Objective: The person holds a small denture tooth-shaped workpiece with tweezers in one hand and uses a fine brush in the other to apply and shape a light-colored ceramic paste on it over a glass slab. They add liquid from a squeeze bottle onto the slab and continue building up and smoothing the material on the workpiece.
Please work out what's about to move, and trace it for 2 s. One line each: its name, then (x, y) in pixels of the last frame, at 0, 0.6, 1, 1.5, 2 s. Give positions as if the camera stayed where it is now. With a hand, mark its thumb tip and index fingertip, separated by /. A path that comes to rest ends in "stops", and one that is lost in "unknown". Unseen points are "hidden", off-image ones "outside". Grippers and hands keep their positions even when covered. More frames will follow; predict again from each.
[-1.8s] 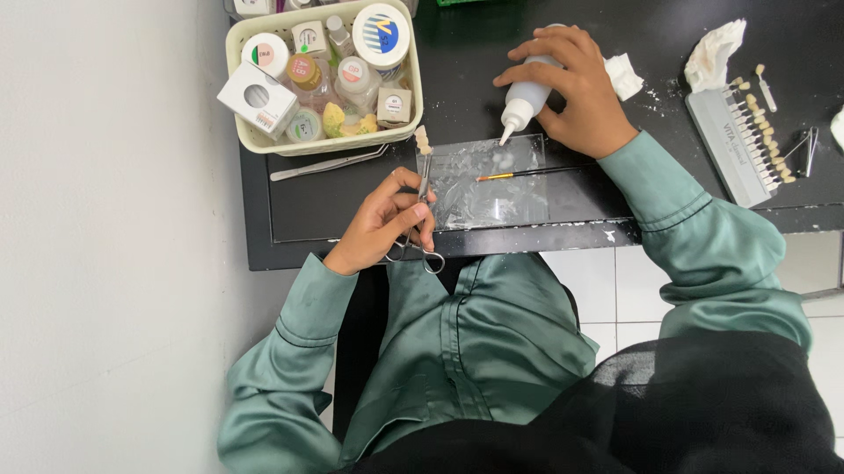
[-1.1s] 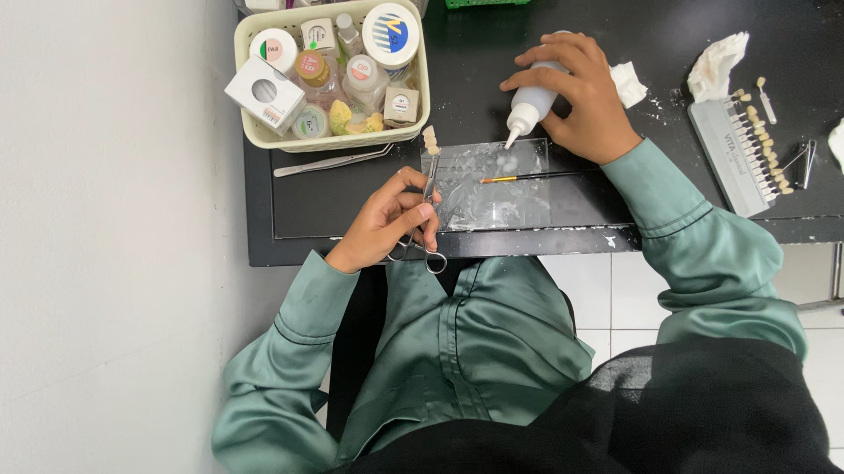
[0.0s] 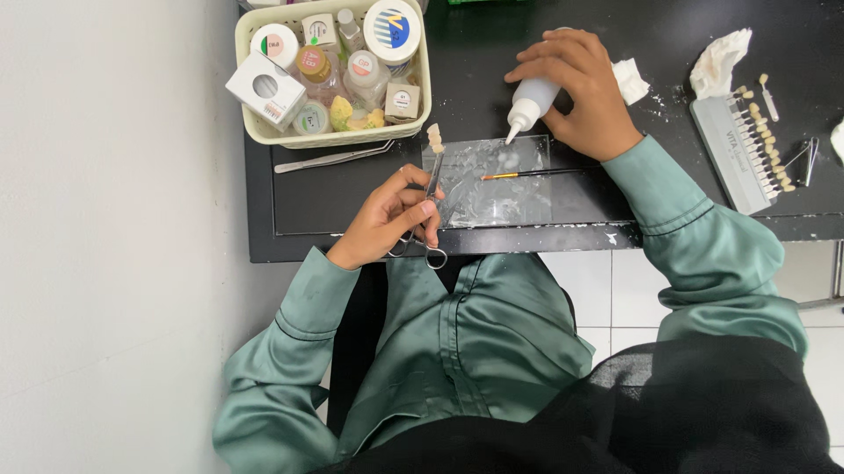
white plastic squeeze bottle: (537, 92) (539, 85) (540, 84) (536, 80) (520, 80)
ring-handled metal forceps: (426, 212) (426, 212) (425, 211) (421, 210) (397, 214)
small ceramic denture teeth piece: (435, 137) (434, 141) (433, 139) (429, 143) (397, 148)
left hand: (428, 206)/(435, 197) (428, 207)/(434, 198) (427, 208)/(433, 199) (424, 208)/(430, 199) (400, 211)/(406, 200)
right hand: (537, 101)/(521, 84) (547, 92)/(524, 81) (544, 91)/(518, 77) (533, 96)/(517, 74) (519, 94)/(504, 76)

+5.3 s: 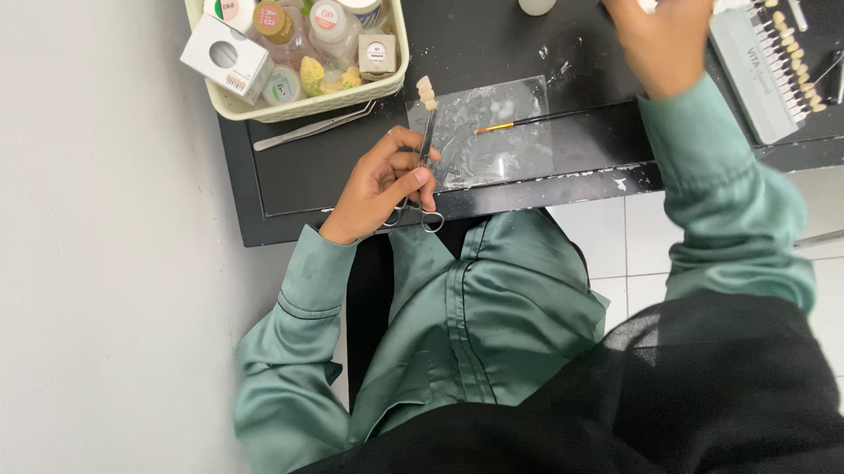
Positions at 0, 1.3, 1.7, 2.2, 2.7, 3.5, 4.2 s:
fine black brush with orange tip: (535, 120) (565, 92) (551, 107) (572, 104) (565, 109) (549, 117) (535, 113)
right hand: (597, 18)/(616, 4) (644, 70)/(621, 84) (625, 90)/(611, 97) (634, 86)/(620, 94) (623, 91)/(612, 96) (605, 98)/(591, 101) (597, 102)/(584, 106)

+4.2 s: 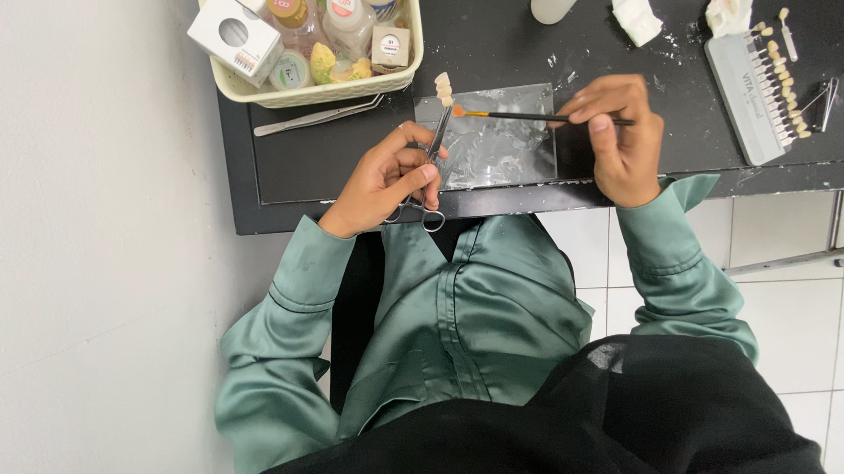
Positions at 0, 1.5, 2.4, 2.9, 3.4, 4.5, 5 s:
fine black brush with orange tip: (545, 117) (572, 106) (564, 103) (583, 107) (565, 106) (585, 111) (592, 99)
right hand: (600, 112)/(587, 116) (646, 91)/(627, 99) (632, 96)/(614, 104) (644, 91)/(624, 101) (634, 97)/(617, 105) (657, 92)/(633, 100) (662, 90)/(637, 97)

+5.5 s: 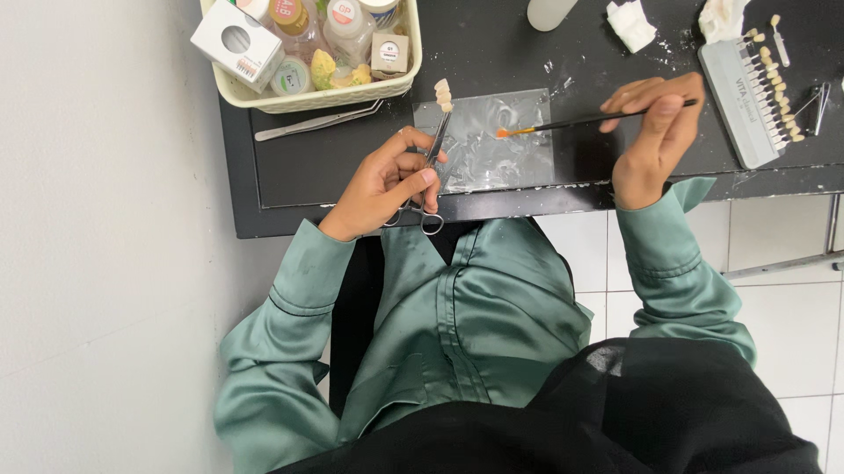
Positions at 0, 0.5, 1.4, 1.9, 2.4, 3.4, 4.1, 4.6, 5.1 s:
fine black brush with orange tip: (596, 118) (611, 106) (591, 104) (572, 105) stops
small ceramic denture teeth piece: (443, 95) (442, 95) (462, 104) (466, 108) (465, 108) (465, 109) (467, 111) (471, 117) (474, 122)
left hand: (429, 174)/(437, 157) (429, 174)/(436, 157) (436, 181)/(442, 162) (438, 181)/(443, 161) (439, 183)/(443, 163) (439, 182)/(444, 164) (439, 183)/(444, 166) stops
right hand: (673, 99)/(642, 105) (686, 96)/(652, 100) (682, 98)/(652, 104) (655, 98)/(630, 105) (656, 94)/(633, 103) (668, 92)/(641, 100) (667, 89)/(638, 98) stops

